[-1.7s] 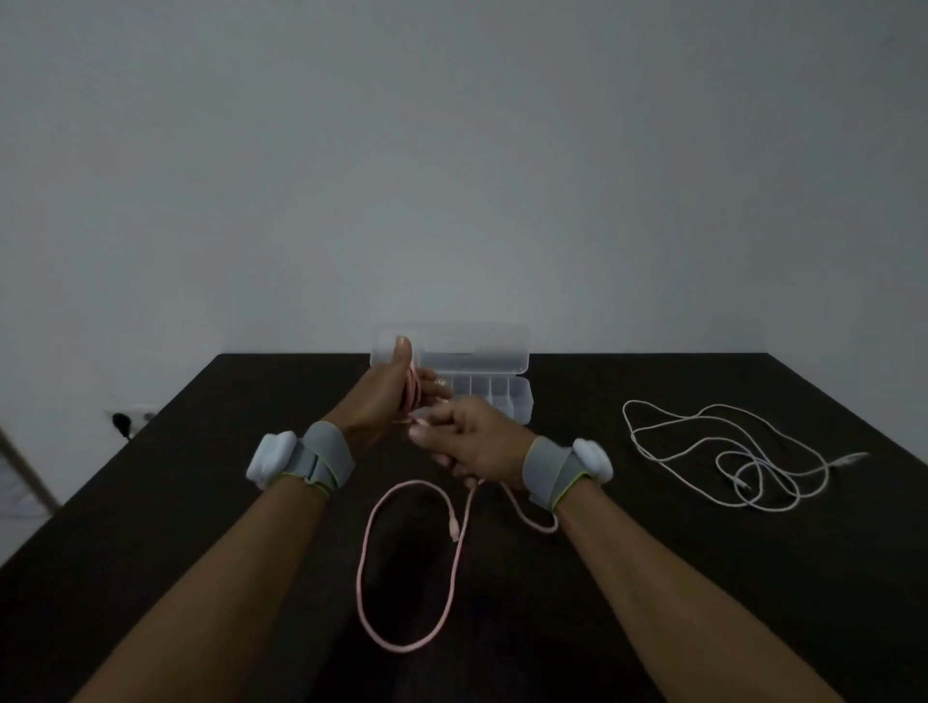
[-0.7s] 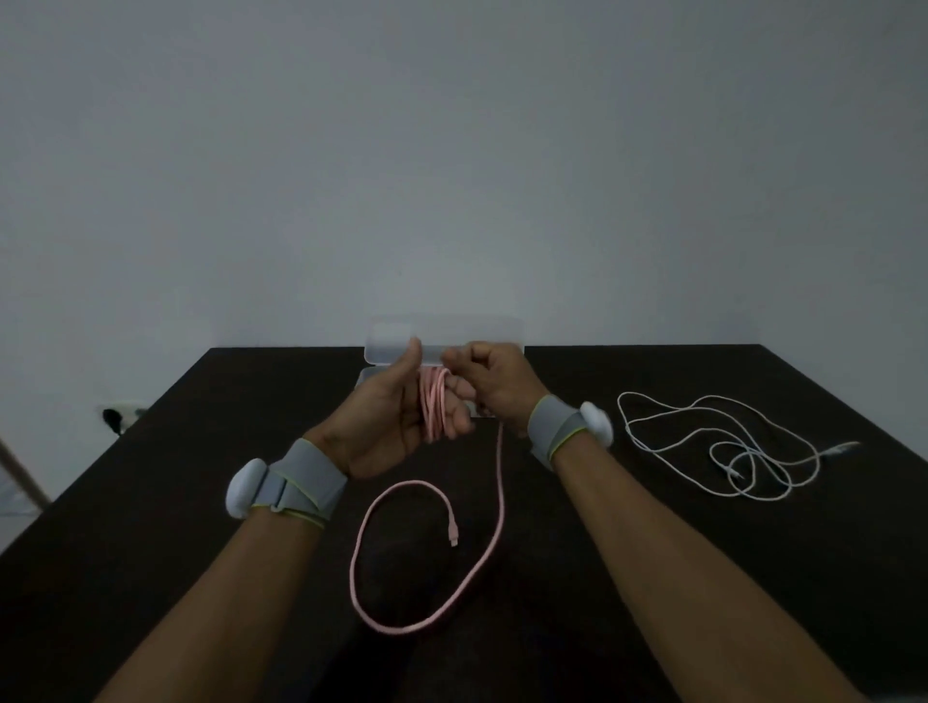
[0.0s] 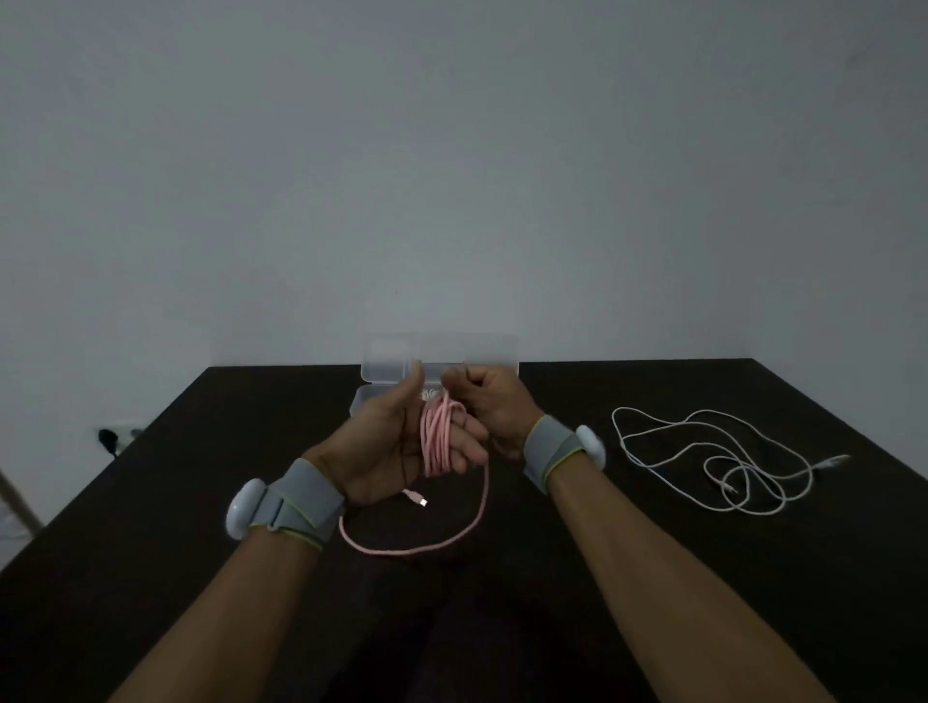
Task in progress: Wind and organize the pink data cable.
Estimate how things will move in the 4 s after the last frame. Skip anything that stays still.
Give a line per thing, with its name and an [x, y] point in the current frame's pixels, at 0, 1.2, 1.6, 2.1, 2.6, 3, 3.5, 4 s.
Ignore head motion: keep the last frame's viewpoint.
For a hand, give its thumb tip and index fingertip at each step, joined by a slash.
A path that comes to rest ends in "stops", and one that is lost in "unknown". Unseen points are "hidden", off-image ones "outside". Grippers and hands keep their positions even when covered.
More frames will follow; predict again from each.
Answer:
pink data cable: [438, 433] [415, 384] [425, 438] [412, 410] [410, 422] [420, 431] [417, 432] [429, 437]
left hand: [424, 363]/[487, 438] [380, 340]/[448, 360] [412, 375]/[471, 423] [386, 364]/[442, 380] [404, 385]/[436, 396] [414, 396]/[448, 400] [404, 410]/[440, 413] [424, 410]/[449, 422]
right hand: [437, 366]/[446, 398] [420, 441]/[408, 467] [428, 390]/[445, 406] [430, 441]/[416, 454] [414, 458]/[418, 439] [441, 424]/[456, 413] [411, 440]/[412, 432] [413, 457]/[423, 416]

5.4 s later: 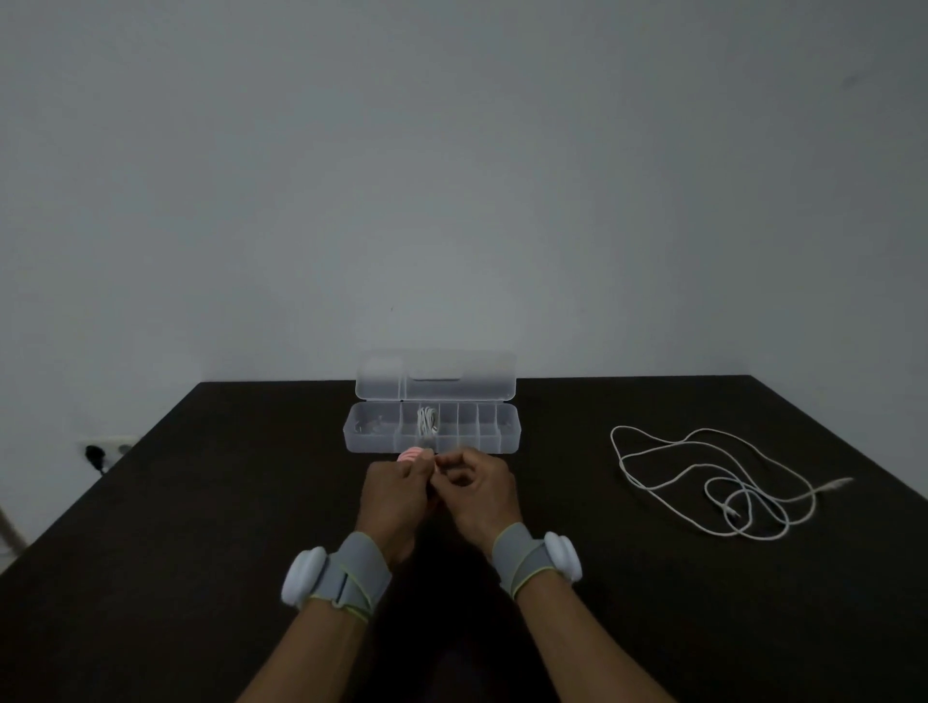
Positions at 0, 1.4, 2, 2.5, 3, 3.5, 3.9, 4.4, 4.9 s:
pink data cable: [413, 455] [429, 453] [435, 456] [437, 455] [437, 457] [442, 478] [450, 471] [453, 415] [448, 398]
left hand: [429, 457]/[445, 475] [437, 465]/[444, 461] [439, 470]/[449, 467] [448, 486]/[472, 473] [443, 466]/[441, 473] [441, 423]/[442, 469] [443, 423]/[450, 451] [438, 390]/[454, 416] [443, 398]/[451, 405]
right hand: [429, 474]/[431, 462] [435, 471]/[432, 460] [436, 472]/[437, 458] [455, 478]/[440, 454] [440, 472]/[443, 449] [444, 472]/[442, 453] [450, 462]/[456, 450] [455, 426]/[450, 414] [458, 409]/[448, 413]

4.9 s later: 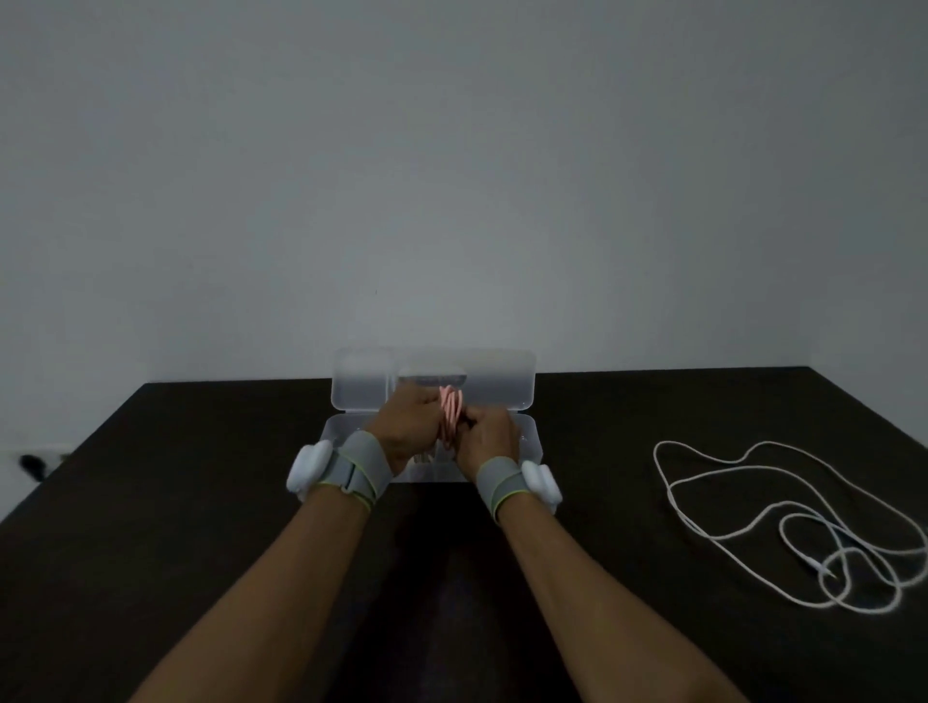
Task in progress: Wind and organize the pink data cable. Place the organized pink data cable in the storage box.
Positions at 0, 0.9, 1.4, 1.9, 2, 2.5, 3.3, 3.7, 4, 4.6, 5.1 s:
pink data cable: [450, 412] [451, 430] [455, 436] [452, 430] [452, 431] [455, 431] [453, 427] [453, 434] stops
white data cable: [795, 526] [795, 526] [795, 526] [795, 526] [795, 526] [795, 526] [795, 526] [795, 526] [795, 526] [759, 506] [675, 525]
left hand: [443, 414]/[454, 422] [444, 435]/[445, 436] [452, 430]/[446, 426] [447, 449]/[448, 416] [446, 454]/[450, 427] [454, 463]/[462, 430] [449, 442]/[440, 436] [451, 450]/[440, 457] [499, 423]/[485, 422] [794, 560]/[751, 521] [658, 515]/[635, 530]
right hand: [463, 427]/[450, 431] [439, 419]/[438, 438] [449, 441]/[445, 434] [461, 431]/[460, 423] [463, 438]/[460, 424] [466, 436]/[461, 426] [456, 448]/[456, 447] [471, 445]/[474, 465] [522, 446]/[523, 429] [815, 514]/[829, 492] [729, 536]/[716, 521]

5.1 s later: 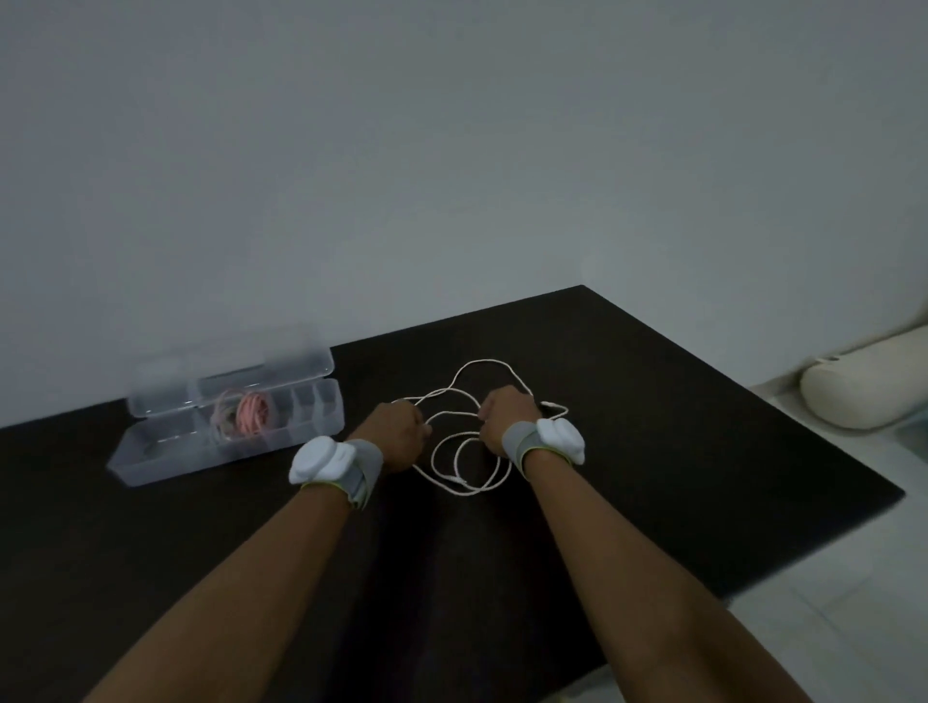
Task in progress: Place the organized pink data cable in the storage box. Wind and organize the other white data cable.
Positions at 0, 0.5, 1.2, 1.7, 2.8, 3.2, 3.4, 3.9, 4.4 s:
white data cable: [464, 432] [317, 474] [171, 555] [198, 562] [180, 578] [156, 609] [143, 606] [134, 612] [155, 617]
left hand: [427, 424]/[415, 441] [174, 374]/[184, 386] outside [55, 510]/[51, 457] [66, 457]/[67, 444] [53, 401]/[93, 416] [46, 390]/[66, 382] [50, 387]/[93, 383] [73, 402]/[108, 405]
right hand: [485, 425]/[483, 418] [209, 405]/[223, 409] [206, 421]/[205, 431] [215, 509]/[226, 470] [143, 433]/[149, 425] [93, 416]/[90, 412] [87, 430]/[93, 431] [81, 470]/[84, 412] [89, 515]/[78, 520]

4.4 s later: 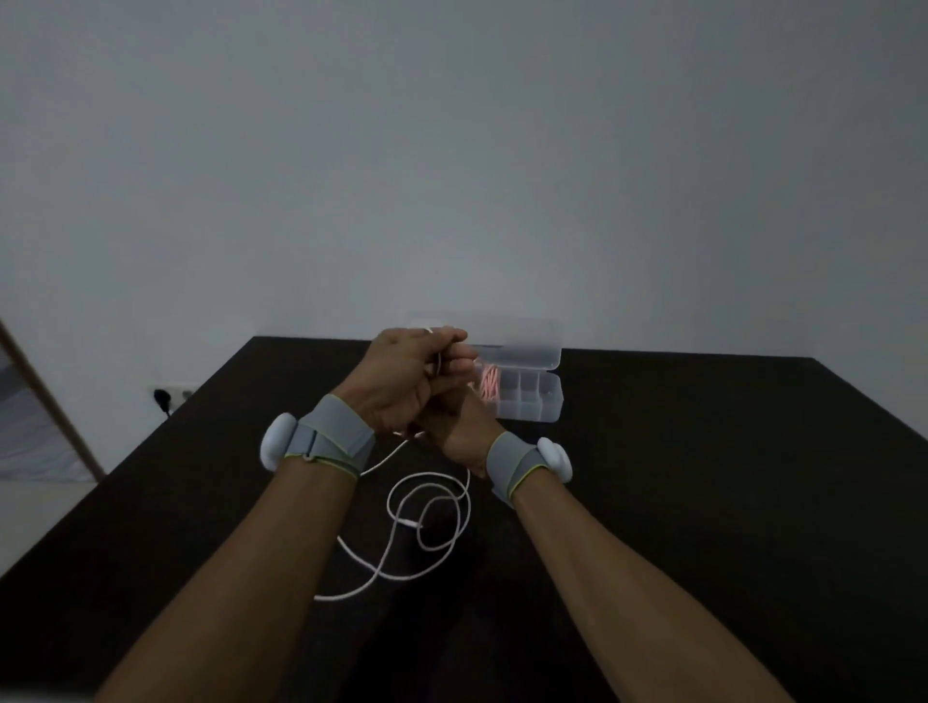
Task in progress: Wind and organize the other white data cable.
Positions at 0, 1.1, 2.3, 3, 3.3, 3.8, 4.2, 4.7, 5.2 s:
white data cable: [425, 507] [479, 506] [501, 483] [479, 479] [469, 402] [403, 348] [442, 417] [436, 384] [467, 391]
left hand: [451, 330]/[470, 339] [433, 357]/[438, 423] [438, 341]/[449, 384] [441, 347]/[439, 386] [473, 411]/[456, 461] [397, 298]/[427, 303] [442, 366]/[475, 424] [432, 337]/[478, 355] [455, 328]/[524, 376]
right hand: [411, 414]/[404, 415] [461, 355]/[470, 376] [429, 399]/[432, 421] [439, 433]/[450, 453] [480, 382]/[475, 403] [433, 457]/[407, 467] [462, 340]/[464, 368] [434, 447]/[438, 467] [483, 381]/[474, 392]

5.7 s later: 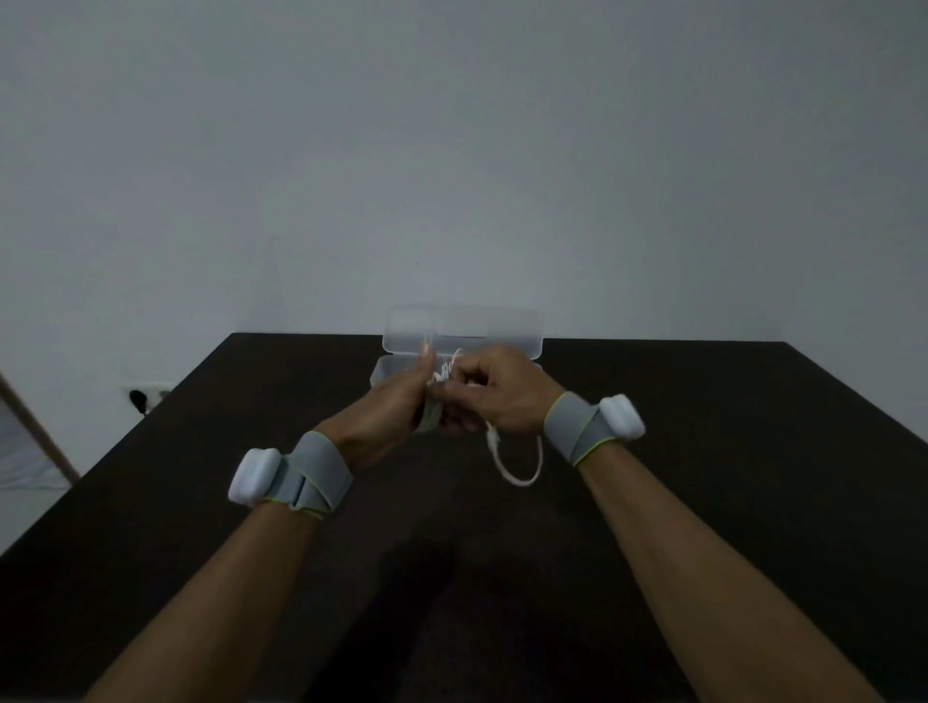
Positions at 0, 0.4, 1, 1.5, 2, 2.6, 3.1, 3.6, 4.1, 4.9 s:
white data cable: [432, 406] [427, 361] [408, 374] [435, 378] [414, 414] [417, 374] [416, 393] [422, 403] [421, 402] [446, 398]
left hand: [436, 345]/[484, 396] [404, 299]/[478, 333] [426, 353]/[409, 402] [424, 324]/[483, 361] [428, 357]/[462, 411] [392, 330]/[451, 339] [403, 358]/[442, 360] [426, 379]/[457, 380] [414, 372]/[452, 386] [437, 376]/[468, 385]
right hand: [431, 387]/[453, 404] [437, 383]/[436, 405] [450, 384]/[444, 394] [448, 413]/[436, 421] [427, 377]/[431, 402] [438, 419]/[430, 422] [434, 402]/[430, 399] [442, 398]/[438, 390] [419, 411]/[416, 406] [434, 404]/[437, 374]

